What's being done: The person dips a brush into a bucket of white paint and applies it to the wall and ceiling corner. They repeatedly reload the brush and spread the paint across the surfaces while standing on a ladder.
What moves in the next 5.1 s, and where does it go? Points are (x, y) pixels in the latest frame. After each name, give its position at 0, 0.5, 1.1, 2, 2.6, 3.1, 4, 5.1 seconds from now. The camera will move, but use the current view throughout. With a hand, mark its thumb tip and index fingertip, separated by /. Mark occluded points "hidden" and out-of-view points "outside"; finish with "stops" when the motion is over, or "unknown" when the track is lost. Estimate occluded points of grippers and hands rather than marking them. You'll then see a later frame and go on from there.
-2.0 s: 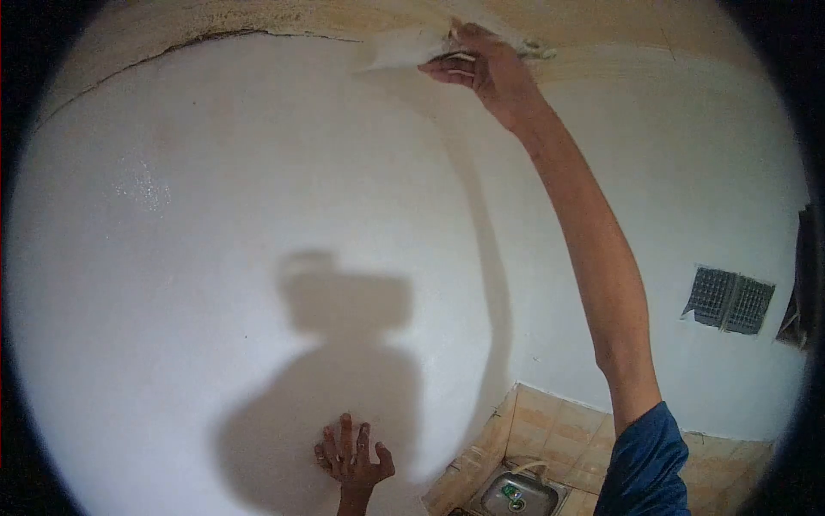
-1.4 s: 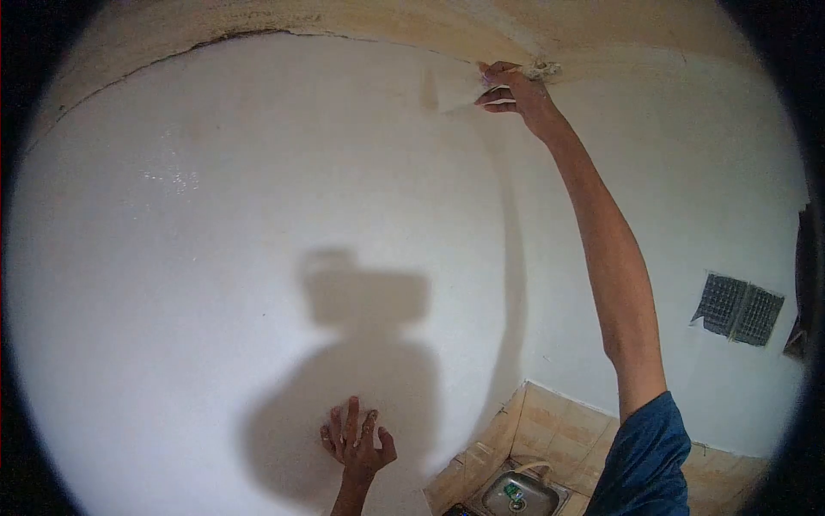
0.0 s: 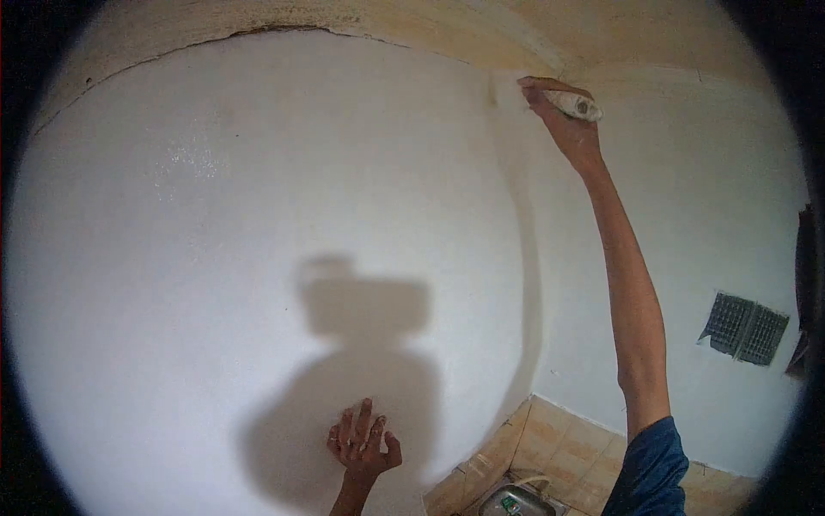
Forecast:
white paintbrush: (534, 95) (492, 162) (482, 214) (499, 206) (507, 224) (566, 171) (531, 207) (508, 133)
left hand: (386, 431)/(380, 421) (393, 442)/(388, 432) (389, 432)/(387, 424) (384, 425)/(384, 417) (385, 384)/(388, 375) (387, 380)/(391, 370) (382, 382)/(385, 374) (381, 390)/(380, 381)
right hand: (525, 92)/(520, 88) (493, 179)/(487, 172) (487, 234)/(483, 232) (513, 207)/(503, 197) (519, 225)/(513, 223) (570, 164)/(565, 159) (523, 201)/(532, 216) (499, 111)/(503, 129)

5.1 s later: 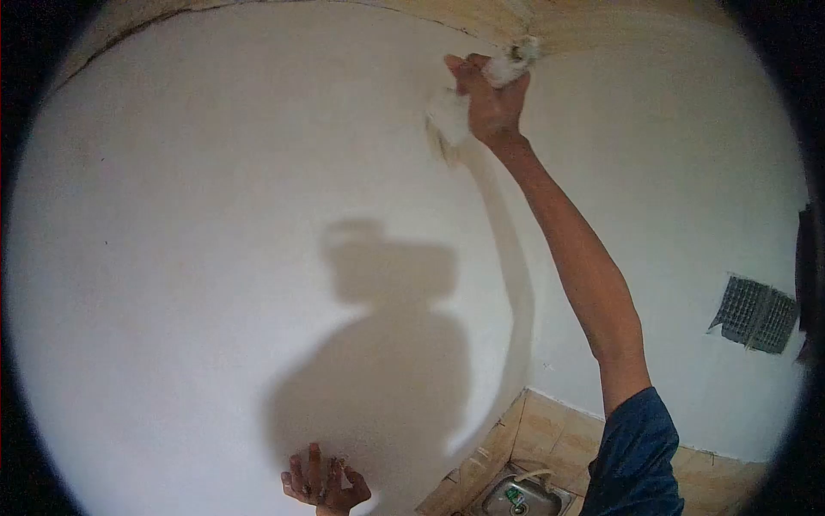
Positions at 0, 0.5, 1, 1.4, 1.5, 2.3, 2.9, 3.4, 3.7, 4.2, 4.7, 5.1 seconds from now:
white paintbrush: (472, 93) (606, 125) (563, 512) outside outside outside outside outside outside outside outside outside
right hand: (453, 58)/(462, 87) (648, 125)/(630, 119) (584, 512)/(573, 512) unknown

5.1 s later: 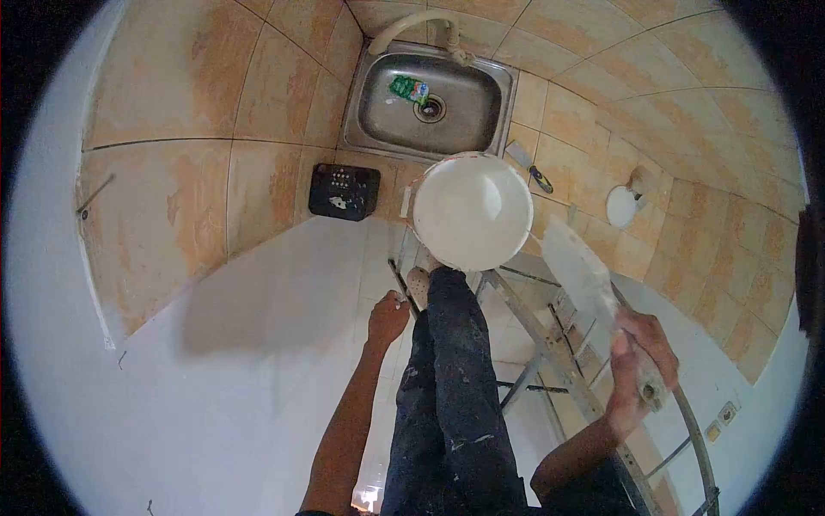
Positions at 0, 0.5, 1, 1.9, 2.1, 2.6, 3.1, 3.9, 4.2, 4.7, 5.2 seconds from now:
white paintbrush: (601, 299) (643, 356) (658, 379) (533, 235) (512, 237) (506, 250) (514, 247) (521, 252) (539, 254) (542, 256) (553, 273)
left hand: (406, 302)/(398, 298) (405, 302)/(400, 298) (407, 306)/(399, 301) (400, 302)/(395, 298) (397, 301)/(392, 297) (396, 300)/(391, 296) (398, 301)/(392, 296) (395, 303)/(391, 299) (380, 308)/(375, 301) (339, 431)/(335, 415) outside
right hand: (615, 339)/(622, 318) (669, 449)/(684, 388) (669, 509)/(710, 431) (560, 228)/(556, 233) (533, 227)/(524, 232) (537, 239)/(518, 245) (540, 240)/(525, 248) (554, 245)/(546, 246) (569, 250)/(562, 249) (580, 252)/(560, 258) (600, 276)/(579, 291)

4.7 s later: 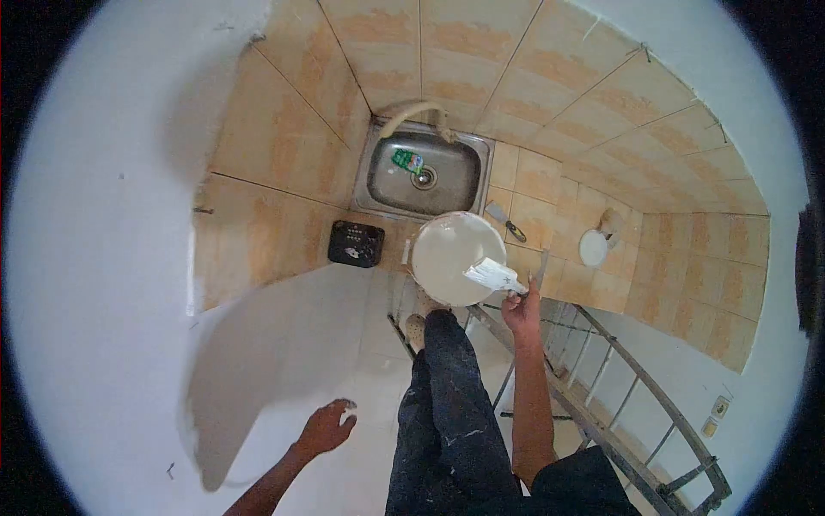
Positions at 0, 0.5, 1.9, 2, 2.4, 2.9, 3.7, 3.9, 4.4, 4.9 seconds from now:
white paintbrush: (505, 280) (512, 288) (621, 145) (623, 156) (703, 186) hidden hidden hidden hidden hidden
left hand: (353, 417)/(349, 406) outside unknown
right hand: (535, 274)/(519, 280) (548, 287)/(534, 300) (675, 177)/(646, 201) (677, 186)/(650, 209) (739, 209)/(724, 216) unknown

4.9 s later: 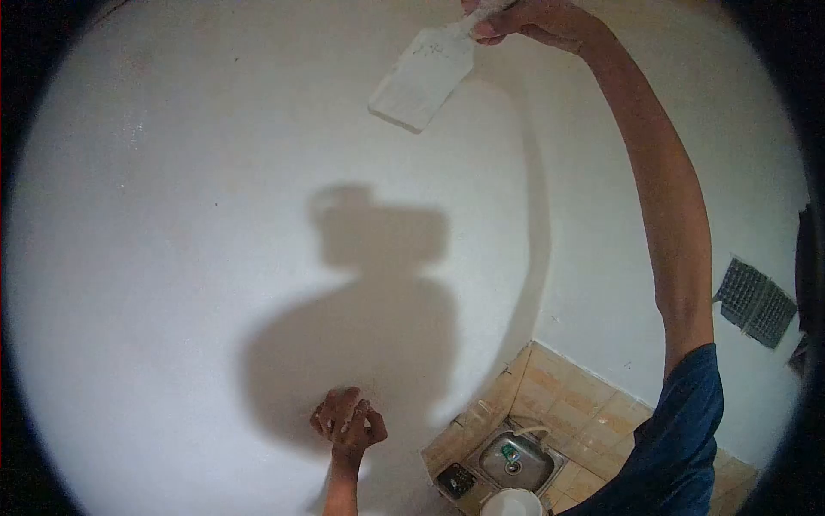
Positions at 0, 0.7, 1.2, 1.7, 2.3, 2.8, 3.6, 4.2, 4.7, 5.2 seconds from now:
white paintbrush: (449, 45) outside outside (522, 46) (541, 37) outside (492, 50) outside outside outside
left hand: (362, 411)/(366, 404) (364, 413)/(363, 401) (365, 410)/(363, 395) (355, 367)/(346, 340) (344, 216)/(331, 161) (341, 230)/(331, 172) (328, 240)/(323, 194) (325, 182)/(308, 100) (239, 304)/(184, 230) (234, 333)/(223, 263)
right hand: (485, 25)/(473, 10) outside outside (531, 51)/(533, 43) (538, 42)/(544, 39) outside (490, 57)/(500, 54) outside outside outside

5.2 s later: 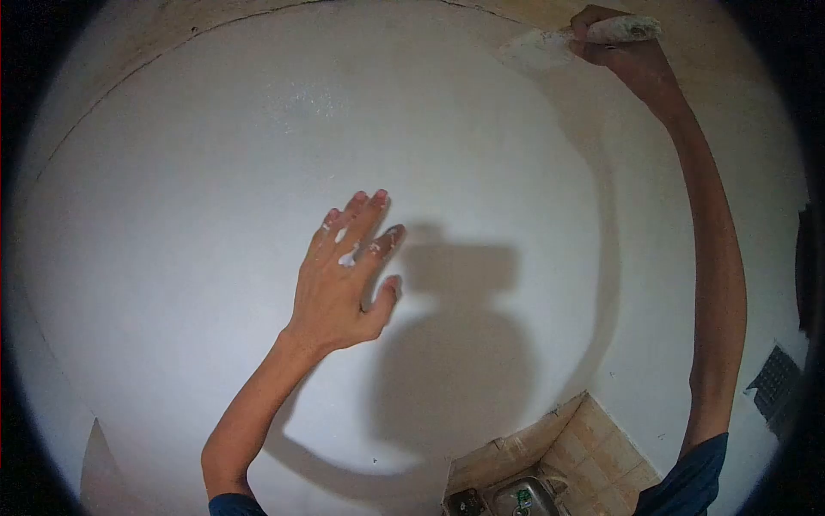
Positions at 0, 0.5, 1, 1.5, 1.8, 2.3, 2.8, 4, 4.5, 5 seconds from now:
white paintbrush: (572, 39) (517, 90) (495, 73) (460, 10) (456, 12) (451, 73) (395, 65) (364, 42) (365, 83) (370, 84)
left hand: (390, 293)/(399, 245) (382, 302)/(404, 259) (423, 352)/(434, 314) (417, 343)/(430, 312) (397, 344)/(410, 311) (265, 277)/(255, 235) (233, 275)/(204, 226) (219, 274)/(187, 232) (225, 289)/(194, 246) (230, 291)/(191, 251)
right hand: (574, 48)/(587, 44) (521, 105)/(531, 98) (497, 89)/(523, 73) (463, 19)/(482, 15) (467, 28)/(476, 20) (461, 89)/(466, 76) (413, 82)/(410, 72) (382, 62)/(367, 50) (392, 97)/(383, 81) (389, 113)/(376, 102)

